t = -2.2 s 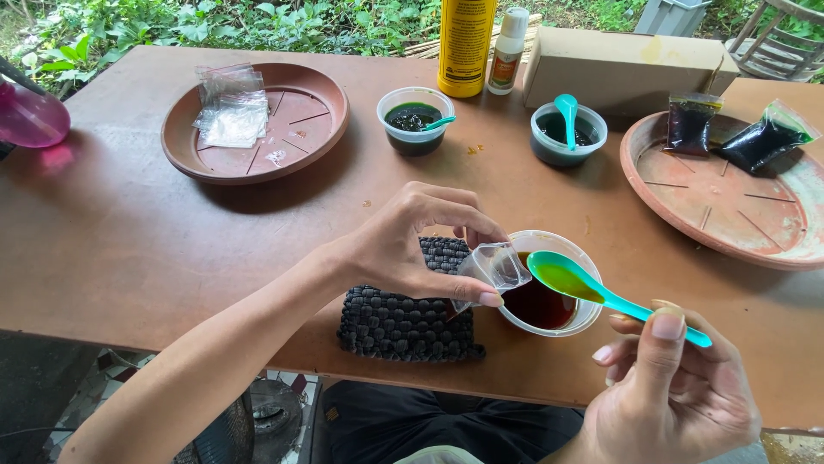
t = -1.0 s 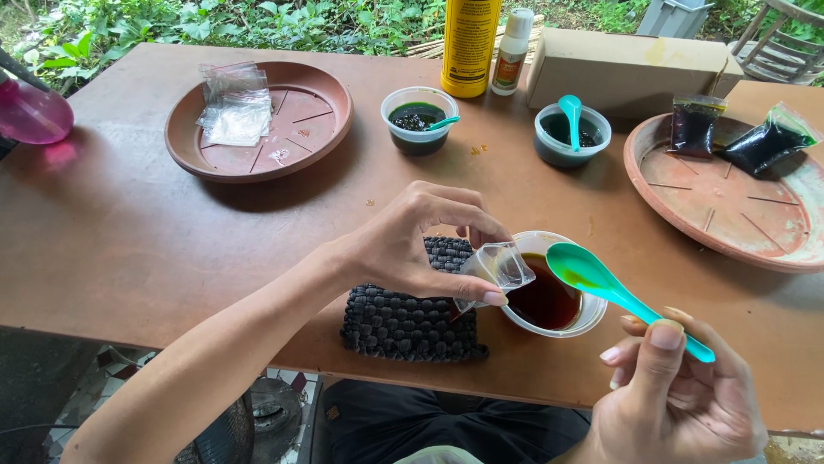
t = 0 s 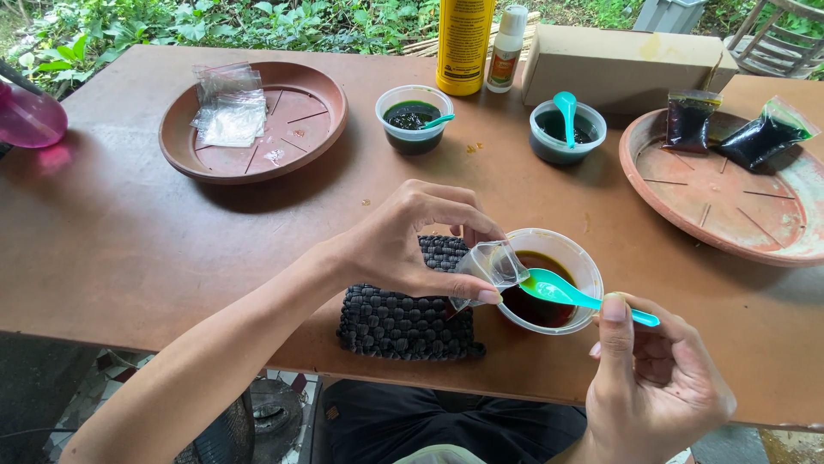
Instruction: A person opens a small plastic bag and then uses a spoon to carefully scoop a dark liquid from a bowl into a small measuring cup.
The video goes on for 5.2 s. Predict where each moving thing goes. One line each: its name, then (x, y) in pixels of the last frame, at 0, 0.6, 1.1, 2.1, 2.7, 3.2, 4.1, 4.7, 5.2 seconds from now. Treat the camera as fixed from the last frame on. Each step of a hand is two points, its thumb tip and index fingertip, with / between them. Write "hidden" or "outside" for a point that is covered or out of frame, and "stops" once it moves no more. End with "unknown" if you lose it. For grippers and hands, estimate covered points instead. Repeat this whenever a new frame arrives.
teal plastic spoon: (575, 298) (579, 298) (594, 293) (539, 277) (589, 287) (577, 296) (576, 299) (588, 295) (604, 289)
right hand: (619, 295)/(621, 300) (625, 294)/(626, 302) (656, 305)/(645, 314) (564, 297)/(585, 289) (639, 294)/(639, 300) (621, 293)/(624, 297) (623, 295)/(625, 299) (644, 296)/(635, 307) (678, 295)/(661, 304)

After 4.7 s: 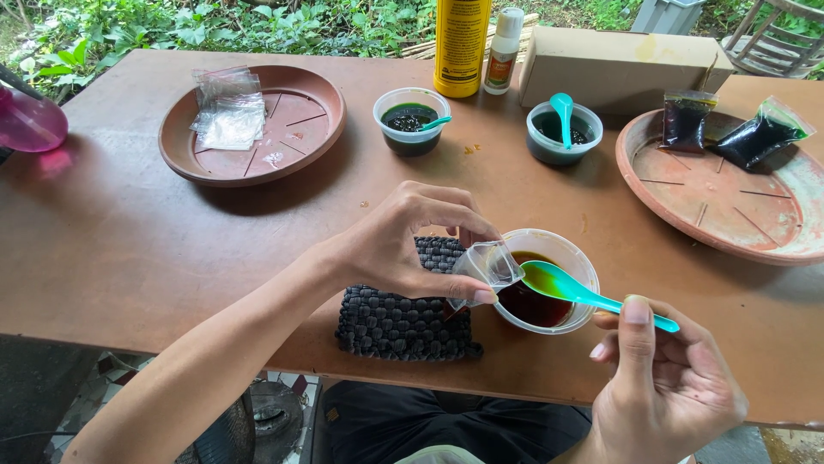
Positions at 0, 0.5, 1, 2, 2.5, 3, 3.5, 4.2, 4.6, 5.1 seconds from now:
teal plastic spoon: (585, 294) (601, 288) (539, 270) (582, 296) (574, 298) (576, 300) (590, 298) (581, 283) (533, 278) (595, 289)
right hand: (640, 294)/(631, 306) (674, 293)/(658, 303) (568, 287)/(583, 279) (632, 299)/(631, 306) (619, 296)/(622, 300) (624, 295)/(625, 301) (653, 302)/(641, 314) (651, 283)/(638, 288) (556, 300)/(571, 291) (659, 311)/(654, 306)

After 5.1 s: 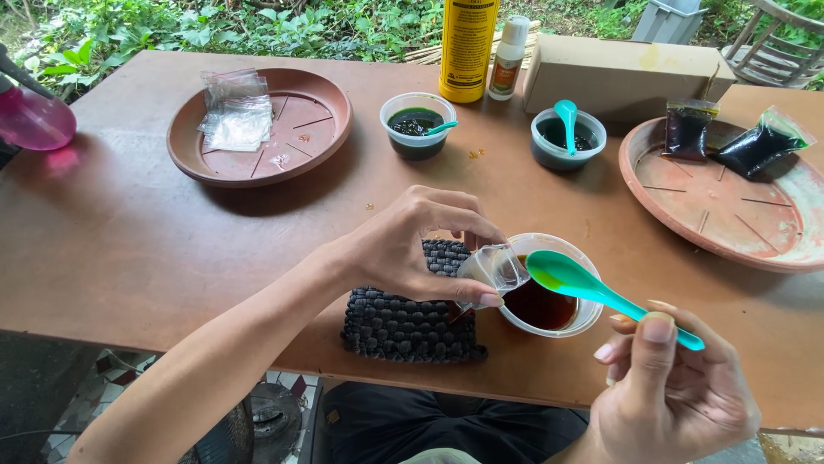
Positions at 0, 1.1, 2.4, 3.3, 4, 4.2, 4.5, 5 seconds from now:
teal plastic spoon: (597, 291) (577, 304) (603, 301) (560, 277) (587, 282) (605, 290) (596, 297) (589, 299)
left hand: (494, 303)/(506, 250) (495, 303)/(508, 252) (494, 302)/(507, 252) (488, 302)/(504, 247) (489, 304)/(504, 249) (491, 301)/(505, 249) (495, 294)/(506, 251) (496, 272)/(492, 265)
right hand: (661, 314)/(656, 309) (622, 298)/(625, 304) (670, 310)/(655, 318) (620, 273)/(614, 284) (650, 304)/(647, 296) (670, 306)/(665, 307) (655, 309)/(648, 315) (644, 306)/(640, 313)

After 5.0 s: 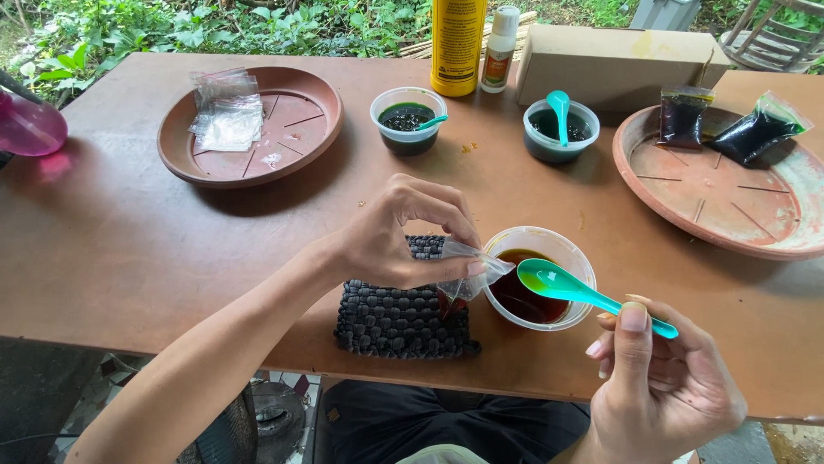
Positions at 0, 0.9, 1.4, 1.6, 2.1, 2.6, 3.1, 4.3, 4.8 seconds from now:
small clear zip bag: (469, 273) (469, 274) (469, 272) (468, 270) (465, 270) (451, 268) (446, 265) (446, 258) (444, 257)
left hand: (485, 268)/(481, 261) (478, 283)/(479, 256) (475, 284)/(490, 249) (477, 281)/(491, 248) (476, 279)/(492, 252) (475, 268)/(484, 237) (484, 272)/(473, 255) (482, 263)/(471, 258) (475, 258)/(508, 221)

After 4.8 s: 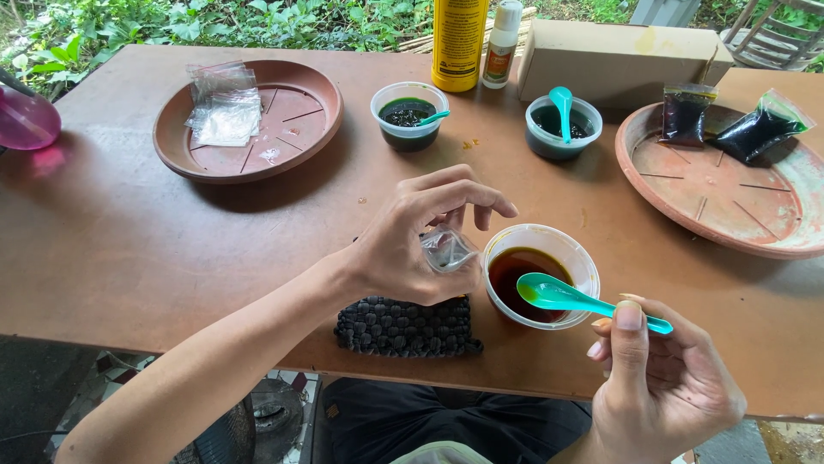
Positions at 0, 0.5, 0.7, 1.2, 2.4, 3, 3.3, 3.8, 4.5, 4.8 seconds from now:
small clear zip bag: (445, 254) (455, 259) (453, 259) (458, 269) (474, 273) (471, 275) (471, 274) (473, 273) (459, 276) (458, 275)
teal plastic spoon: (579, 300) (580, 302) (580, 301) (579, 300) (582, 294) (571, 295) (586, 291) (588, 281) (516, 266) (541, 268)
left hand: (477, 255)/(511, 218) (494, 291)/(510, 203) (466, 278)/(493, 214) (446, 266)/(472, 219) (466, 252)/(470, 247) (466, 256)/(468, 250) (469, 253)/(471, 247) (468, 248)/(469, 244) (460, 244)/(461, 240) (456, 243)/(458, 240)
right hand: (632, 298)/(627, 305) (632, 299)/(627, 306) (630, 299)/(626, 306) (630, 301)/(625, 306) (631, 294)/(628, 300) (621, 292)/(617, 300) (652, 295)/(637, 307) (664, 287)/(646, 292) (563, 269)/(571, 265) (604, 275)/(608, 271)

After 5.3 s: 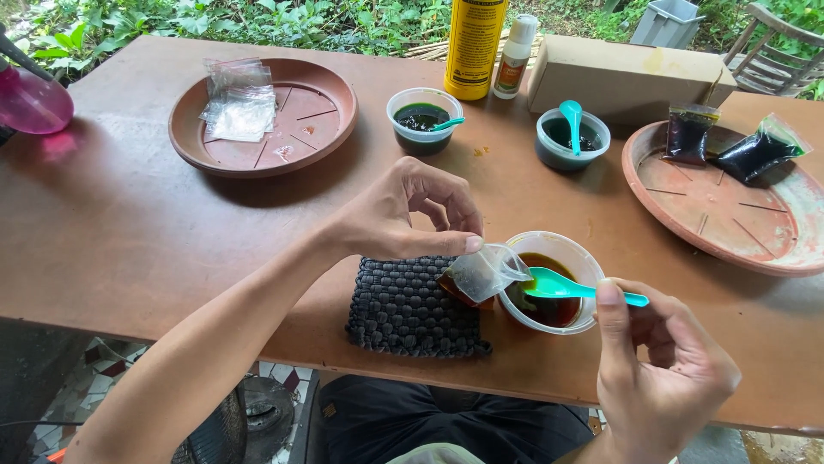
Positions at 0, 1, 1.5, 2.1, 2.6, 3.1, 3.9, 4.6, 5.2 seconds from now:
small clear zip bag: (484, 273) (477, 277) (461, 270) (460, 273) (461, 277) (469, 282) (478, 280) stops
teal plastic spoon: (578, 290) (568, 295) (568, 295) (568, 295) (568, 295) (568, 295) (568, 295) (578, 300) (596, 293)
left hand: (479, 242)/(477, 242) (469, 249)/(469, 248) (443, 240)/(442, 237) (437, 261)/(458, 231) (449, 267)/(473, 239) (450, 265)/(473, 241) (458, 267)/(480, 246) stops
right hand: (610, 282)/(619, 286) (522, 286)/(523, 279) (515, 269)/(514, 262) (511, 261)/(505, 260) (506, 263)/(500, 262) (648, 301)/(669, 293) (605, 302)/(622, 286) (607, 304)/(612, 300) (649, 313)/(653, 308)

